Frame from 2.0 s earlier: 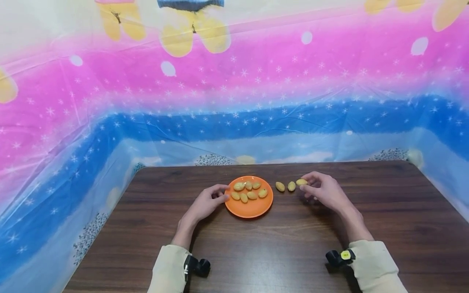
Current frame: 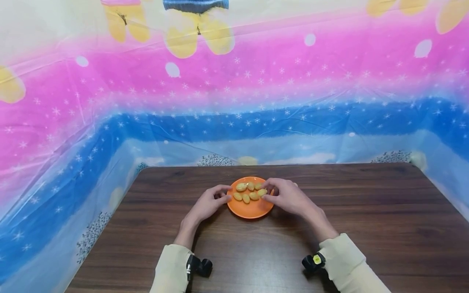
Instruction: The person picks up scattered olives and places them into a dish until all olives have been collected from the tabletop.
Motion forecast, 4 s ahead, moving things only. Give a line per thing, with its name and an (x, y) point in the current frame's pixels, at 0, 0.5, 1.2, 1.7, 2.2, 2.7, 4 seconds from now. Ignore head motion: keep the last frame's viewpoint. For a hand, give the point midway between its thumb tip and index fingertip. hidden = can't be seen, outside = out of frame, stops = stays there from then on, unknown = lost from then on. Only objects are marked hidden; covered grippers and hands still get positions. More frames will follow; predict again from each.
yellow-green olive: (262, 192) (249, 196) (240, 203) stops
right hand: (256, 191) (243, 196) (234, 200) (235, 202) (244, 197) (253, 193) (282, 184)

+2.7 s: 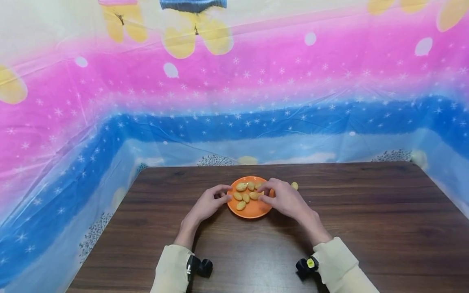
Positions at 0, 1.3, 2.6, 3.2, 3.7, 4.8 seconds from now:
yellow-green olive: (295, 186) (294, 188) (283, 185) (270, 191) (260, 199) (252, 209)
right hand: (253, 193) (282, 183) (274, 183) (261, 190) (252, 198) (245, 204)

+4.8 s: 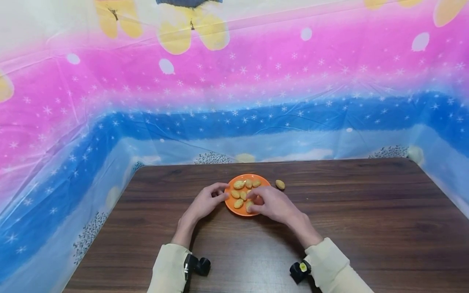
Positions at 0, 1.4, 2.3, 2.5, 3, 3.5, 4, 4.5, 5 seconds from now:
yellow-green olive: (280, 185) (280, 185) (280, 186) (279, 185) (277, 183) (269, 187) (263, 192) (258, 198) (258, 202)
right hand: (242, 201) (269, 183) (273, 183) (273, 182) (270, 180) (263, 185) (257, 190) (252, 195) (252, 198)

